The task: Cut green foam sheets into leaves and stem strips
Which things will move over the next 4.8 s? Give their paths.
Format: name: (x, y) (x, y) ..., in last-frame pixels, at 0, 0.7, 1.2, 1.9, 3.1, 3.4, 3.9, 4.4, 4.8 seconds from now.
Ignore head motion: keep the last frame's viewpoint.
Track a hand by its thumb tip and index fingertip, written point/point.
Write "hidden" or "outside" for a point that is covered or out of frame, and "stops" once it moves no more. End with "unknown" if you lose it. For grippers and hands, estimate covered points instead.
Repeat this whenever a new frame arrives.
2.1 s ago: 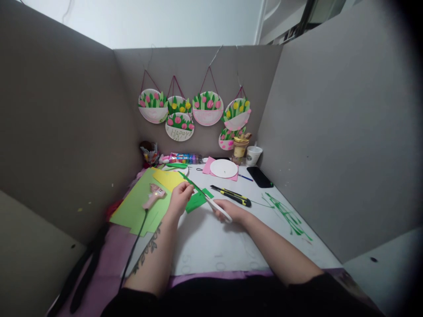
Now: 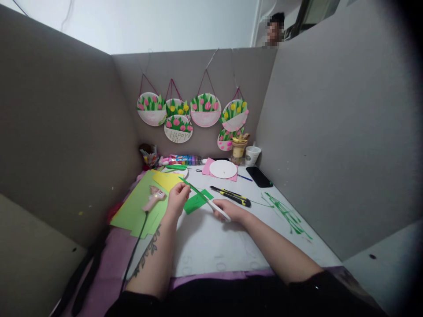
white-handled scissors: (213, 204) (213, 204) (213, 204) (213, 206) (211, 195) (211, 199) hidden hidden hidden
green leaf-shaped foam piece: (193, 187) (196, 188) (195, 188) (197, 191) (196, 192) (197, 192) (208, 200) stops
left hand: (190, 187)/(188, 192) (193, 189)/(190, 194) (192, 186)/(190, 192) (193, 187)/(189, 193) (191, 187)/(187, 193) (194, 187)/(189, 192) (208, 195)/(204, 198) (212, 198)/(208, 201) (209, 197)/(203, 204)
right hand: (215, 216)/(215, 212) (216, 216)/(215, 213) (216, 215)/(216, 212) (216, 216)/(216, 214) (213, 206)/(219, 205) (217, 203)/(218, 198) (207, 208)/(207, 211) (208, 205)/(211, 210) (209, 205)/(211, 209)

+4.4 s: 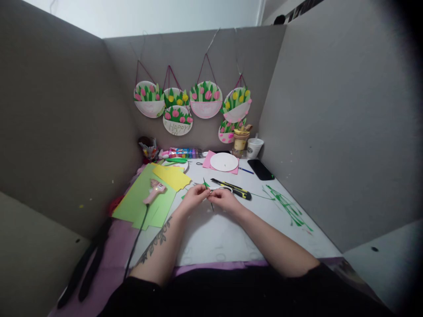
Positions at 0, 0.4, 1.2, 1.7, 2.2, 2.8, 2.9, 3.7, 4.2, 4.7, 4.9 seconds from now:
green leaf-shaped foam piece: (209, 193) (209, 193) (202, 192) (200, 186) (200, 187) (202, 183) (202, 184) (202, 192) (206, 183) stops
left hand: (211, 191)/(208, 194) (209, 190)/(202, 197) (195, 183)/(189, 189) (187, 179)/(182, 183) (190, 181)/(187, 185) (204, 183)/(202, 187) (208, 185)/(204, 192) (196, 181)/(194, 185) (212, 193)/(210, 189) (211, 189)/(208, 191) (210, 189)/(206, 190)
right hand: (208, 198)/(211, 203) (209, 198)/(211, 202) (210, 198)/(212, 202) (214, 192)/(215, 195) (211, 192)/(212, 195) (214, 190)/(216, 194) (213, 192)/(214, 195) (208, 201)/(208, 203) (212, 193)/(213, 197) (213, 194)/(210, 196) (214, 191)/(211, 193)

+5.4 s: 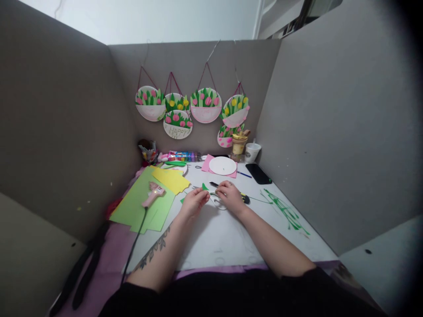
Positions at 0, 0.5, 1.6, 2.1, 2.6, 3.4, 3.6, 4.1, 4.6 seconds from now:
green leaf-shaped foam piece: (206, 188) (214, 179) (201, 190) (203, 189) (204, 190) (206, 190) (206, 189) (203, 187) (198, 188)
left hand: (210, 192)/(206, 193) (201, 185)/(196, 185) (198, 186)/(194, 193) (205, 189)/(201, 197) (189, 181)/(189, 184) (196, 184)/(194, 184) (196, 184)/(193, 184) (203, 186)/(199, 187) (198, 184)/(193, 193)
right hand: (218, 191)/(214, 194) (220, 191)/(221, 194) (211, 199)/(211, 202) (209, 198)/(211, 200) (212, 198)/(215, 201) (217, 195)/(218, 198) (219, 194)/(219, 197) (216, 194)/(216, 198) (215, 193)/(214, 191)

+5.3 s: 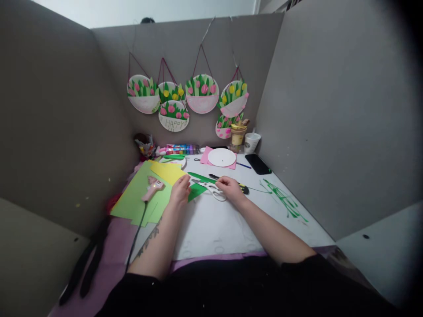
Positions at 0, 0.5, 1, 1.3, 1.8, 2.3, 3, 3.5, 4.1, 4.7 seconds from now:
green leaf-shaped foam piece: (202, 178) (199, 182) (195, 180) (199, 181) (192, 165) (173, 153) (174, 158) stops
left hand: (191, 175)/(189, 178) (205, 182)/(200, 190) (195, 177)/(189, 185) (196, 177)/(191, 184) (183, 176)/(182, 180) (177, 177)/(176, 182) (191, 184)/(194, 181) (183, 195)/(187, 192) (182, 195)/(185, 185) (181, 190)/(183, 191)
right hand: (216, 183)/(218, 186) (210, 188)/(210, 190) (214, 183)/(214, 179) (214, 185)/(214, 187) (204, 154)/(204, 154) (179, 152)/(181, 152) (220, 184)/(220, 184) (200, 193)/(195, 191) (193, 191)/(191, 192) (195, 189)/(192, 188)

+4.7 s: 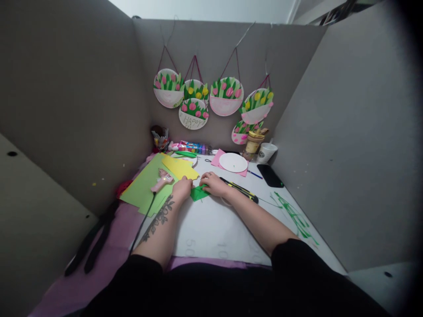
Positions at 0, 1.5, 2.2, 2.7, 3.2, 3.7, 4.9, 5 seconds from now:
white-handled scissors: (222, 191) (222, 191) (222, 191) (222, 191) (222, 191) (237, 187) (245, 189) (245, 189)
green rectangular foam sheet: (199, 193) (199, 193) (199, 193) (199, 193) (205, 189) (207, 187) (210, 192) (212, 190)
black and yellow utility knife: (240, 189) (240, 189) (240, 189) (240, 189) (246, 185) (255, 184) stops
left hand: (189, 187)/(191, 188) (208, 179)/(204, 182) (198, 176)/(197, 179) (196, 183)/(195, 180) (199, 190)/(197, 185) (198, 191)/(196, 185) (205, 183)/(205, 183) (210, 190)/(210, 190)
right hand: (204, 188)/(200, 186) (210, 178)/(211, 181) (267, 199)/(267, 196) (250, 191)/(253, 188) (238, 186)/(239, 181) (238, 191)/(238, 184) (214, 195)/(215, 198) (213, 196)/(213, 197)

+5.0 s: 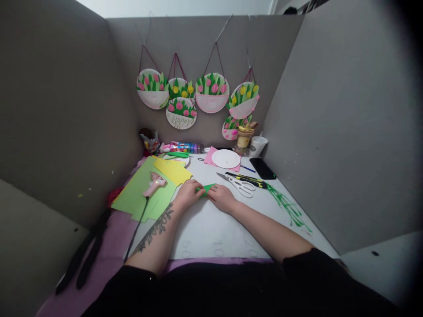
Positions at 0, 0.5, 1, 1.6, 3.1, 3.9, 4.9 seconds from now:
left hand: (204, 190)/(204, 189) (200, 192)/(202, 194) (197, 191)/(198, 194) (189, 192)/(190, 194) (194, 190)/(192, 191) (187, 187)/(191, 185) (197, 190)/(196, 192)
right hand: (207, 195)/(208, 196) (209, 191)/(209, 193) (212, 188)/(211, 191) (215, 188)/(215, 190) (212, 188)/(212, 187) (220, 186)/(215, 187) (214, 186)/(214, 187)

